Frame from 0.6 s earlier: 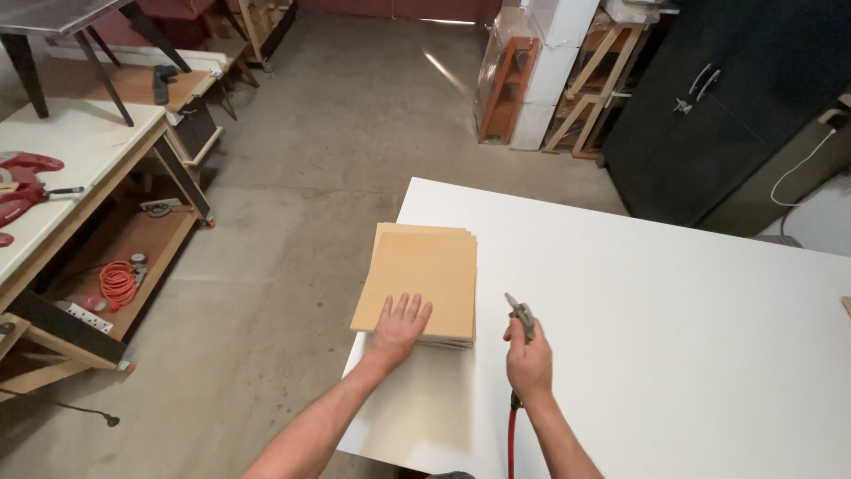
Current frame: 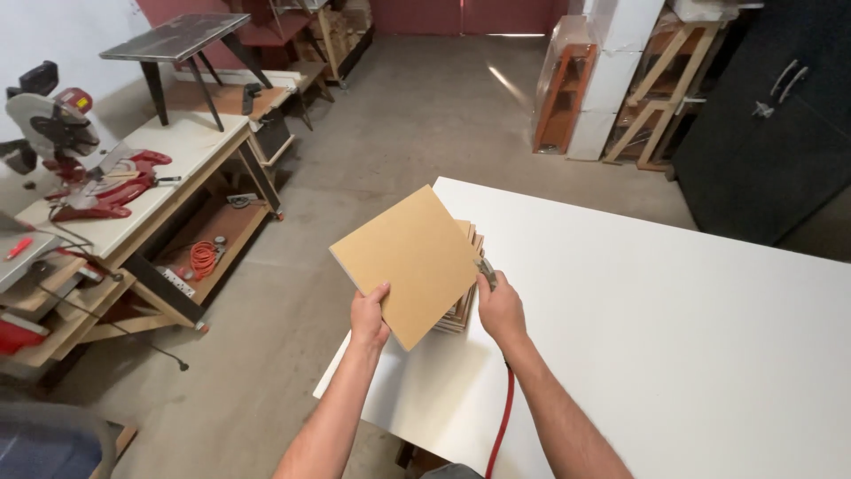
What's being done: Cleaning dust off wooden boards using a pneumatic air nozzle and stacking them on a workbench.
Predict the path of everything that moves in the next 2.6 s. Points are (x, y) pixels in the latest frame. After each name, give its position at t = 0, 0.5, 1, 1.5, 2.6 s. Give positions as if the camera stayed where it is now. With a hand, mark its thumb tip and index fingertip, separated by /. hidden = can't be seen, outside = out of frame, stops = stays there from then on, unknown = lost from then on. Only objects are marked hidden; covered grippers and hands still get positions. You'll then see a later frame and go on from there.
square tan wooden board: (406, 265) (450, 302) (464, 337) (527, 329) outside
air nozzle with red hose: (487, 273) (476, 273) (574, 379) (725, 432) outside
left hand: (388, 282)/(377, 279) (428, 315)/(417, 313) (435, 359)/(424, 354) (520, 363)/(544, 354) outside
right hand: (480, 276)/(483, 286) (467, 278)/(469, 285) (567, 384)/(566, 391) (715, 445)/(707, 460) outside

